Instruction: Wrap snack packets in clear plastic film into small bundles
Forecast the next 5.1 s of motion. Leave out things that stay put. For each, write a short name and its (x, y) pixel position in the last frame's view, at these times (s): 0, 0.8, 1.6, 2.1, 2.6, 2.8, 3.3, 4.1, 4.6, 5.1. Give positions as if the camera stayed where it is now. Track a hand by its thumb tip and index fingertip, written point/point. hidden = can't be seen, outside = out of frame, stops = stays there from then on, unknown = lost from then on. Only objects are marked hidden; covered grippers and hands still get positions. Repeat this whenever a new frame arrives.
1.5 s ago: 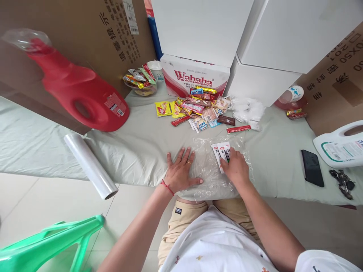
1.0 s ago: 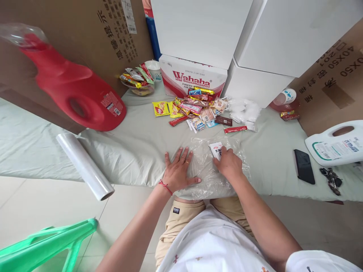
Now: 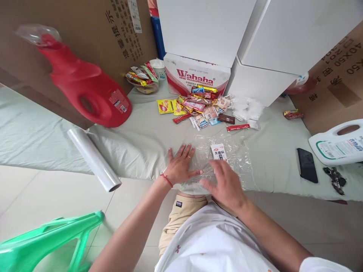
white snack packets: (219, 154) (219, 154) (219, 154) (226, 165) (223, 166) (214, 151) (216, 152) (218, 154) (224, 161) (221, 162)
clear plastic film sheet: (230, 159) (231, 165) (236, 160) (237, 157) (231, 166) (218, 145) (219, 151) (221, 153) (229, 170) (225, 170)
left hand: (199, 169)/(195, 149) (208, 150)/(221, 143) (217, 136)/(216, 138) (224, 154)/(226, 157) (222, 151)/(224, 150) (206, 138)/(209, 137) (212, 137)/(210, 134) (214, 145)/(219, 145) (219, 160)/(226, 157) (216, 162)/(227, 161)
right hand: (202, 178)/(208, 159) (210, 189)/(201, 187) (243, 180)/(242, 179) (253, 157)/(255, 155) (228, 155)/(229, 157) (220, 161)/(216, 159) (216, 163)/(214, 158) (219, 166)/(214, 157) (250, 178)/(240, 169) (234, 177)/(227, 177)

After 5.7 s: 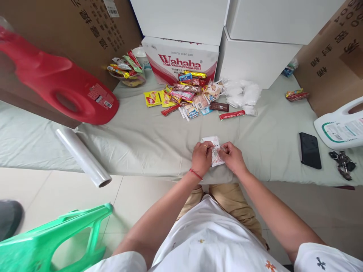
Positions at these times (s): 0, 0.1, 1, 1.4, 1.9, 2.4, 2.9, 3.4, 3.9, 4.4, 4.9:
white snack packets: (214, 151) (215, 151) (215, 151) (214, 153) (210, 144) (220, 163) (287, 88) stops
clear plastic film sheet: (214, 151) (215, 151) (215, 151) (214, 153) (210, 144) (220, 163) (287, 88) stops
clear plastic bowl: (131, 79) (131, 79) (131, 79) (131, 79) (131, 79) (131, 79) (131, 79) (131, 79) (132, 78) (142, 97) (179, 81)
bunch of assorted snack packets: (126, 66) (126, 66) (126, 66) (126, 66) (126, 66) (126, 66) (126, 66) (126, 66) (126, 66) (139, 86) (176, 65)
left hand: (211, 149)/(214, 148) (211, 147)/(215, 146) (208, 139)/(209, 148) (207, 139)/(209, 147) (207, 138)/(208, 145) (208, 153)/(207, 157) (157, 169)/(157, 166) (136, 100)/(135, 96) (132, 81)/(131, 79) (146, 105)/(145, 103) (162, 84)/(160, 83)
right hand: (218, 150)/(221, 150) (220, 149)/(221, 148) (223, 138)/(220, 147) (217, 139)/(215, 142) (214, 146)/(214, 137) (222, 156)/(223, 161) (309, 95)/(295, 103) (245, 155)/(243, 152) stops

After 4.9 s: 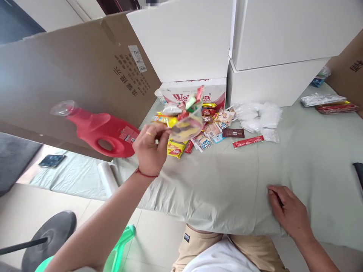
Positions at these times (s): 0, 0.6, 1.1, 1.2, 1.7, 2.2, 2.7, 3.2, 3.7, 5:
clear plastic bowl: (184, 126) (186, 107) (260, 168) (269, 177) (330, 143) (323, 102) stops
bunch of assorted snack packets: (181, 113) (188, 109) (197, 115) stops
clear plastic film sheet: (271, 135) (271, 135) (271, 135) (271, 135) (271, 135) (271, 135) (277, 144) (231, 161) (235, 172) (234, 165)
left hand: (170, 130)/(168, 129) (184, 122)/(178, 124) (236, 164)/(239, 170) (248, 175)/(249, 179) (239, 172)/(236, 172) (233, 173)/(220, 168) (226, 164)/(219, 165) (234, 168)/(228, 173) (220, 163)/(225, 153) (221, 158)/(217, 156)
right hand: (272, 193)/(268, 189) (272, 193)/(267, 189) (283, 211)/(276, 187) (284, 216)/(275, 199) (331, 146)/(331, 151) (307, 117)/(302, 115) (274, 146)/(280, 147) (237, 164)/(237, 164) (247, 163)/(247, 162) (247, 161)/(252, 152)

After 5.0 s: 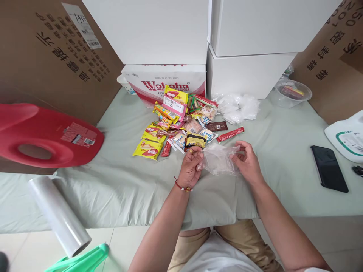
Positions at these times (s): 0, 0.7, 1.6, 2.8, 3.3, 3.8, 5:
clear plastic film sheet: (219, 160) (218, 163) (225, 171) (223, 178) (233, 183) (248, 178) (238, 188)
left hand: (205, 155)/(200, 152) (212, 165)/(210, 156) (196, 151)/(200, 159) (206, 154)/(210, 163) (213, 160)/(210, 163) (207, 156)/(205, 151) (231, 192)/(229, 200)
right hand: (230, 155)/(235, 144) (219, 158)/(219, 159) (257, 170)/(257, 171) (242, 174)/(241, 173) (286, 175)/(286, 173) (294, 187)/(292, 184) (239, 166)/(241, 157)

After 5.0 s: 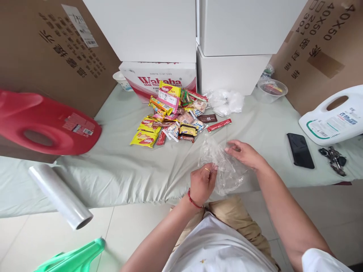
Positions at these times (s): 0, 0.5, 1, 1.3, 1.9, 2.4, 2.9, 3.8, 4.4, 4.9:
clear plastic film sheet: (223, 166) (206, 168) (207, 174) (222, 177) (208, 171) (201, 174) stops
red stick packet: (219, 125) (219, 125) (219, 125) (219, 125) (219, 125) (216, 128) (195, 92) (200, 166) (198, 170) (196, 169)
red stick packet: hidden hidden hidden hidden (197, 97) (197, 97) (192, 92) (199, 164) (195, 166) (195, 166)
left hand: (217, 167)/(216, 175) (178, 174)/(180, 181) (189, 170)/(193, 164) (205, 164)/(201, 151) (193, 163)/(190, 150) (193, 164)/(188, 150) (192, 164)/(188, 150) (188, 161)/(188, 150) stops
right hand: (225, 148)/(228, 143) (230, 146)/(230, 153) (227, 156)/(227, 162) (249, 161)/(248, 167) (225, 152)/(224, 142) (220, 131)/(221, 131) (195, 98)/(199, 95) (209, 169)/(206, 164) (204, 172)/(202, 167) (203, 173)/(202, 167)

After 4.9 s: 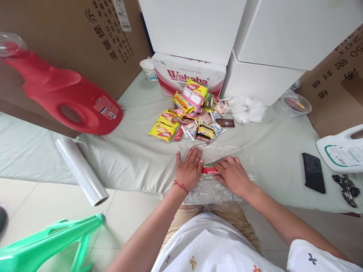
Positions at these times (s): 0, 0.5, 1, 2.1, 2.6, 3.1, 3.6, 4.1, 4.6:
clear plastic film sheet: (218, 181) (218, 181) (218, 181) (218, 181) (218, 181) (218, 181) (218, 181) (222, 172) (219, 186)
red stick packet: (210, 171) (221, 167) (211, 165) (219, 167) stops
red stick packet: (210, 168) (221, 165) (211, 162) (223, 173) stops
red stick packet: (218, 99) (218, 99) (218, 99) (218, 99) (215, 93) (223, 178) (219, 177) stops
left hand: (202, 160)/(203, 149) (201, 160)/(202, 149) (201, 160)/(203, 150) (201, 160)/(203, 150) (201, 160)/(203, 149) (201, 159)/(203, 150) (193, 155)/(195, 147) (202, 151)/(202, 141) (189, 177)/(197, 180)
right hand: (215, 176)/(214, 169) (223, 171)/(223, 170) (212, 170)/(214, 166) (222, 129)/(220, 130) (221, 96)/(222, 96) (239, 182)/(232, 176) (235, 166)/(231, 157) (233, 152)/(233, 152) (236, 183)/(232, 184)

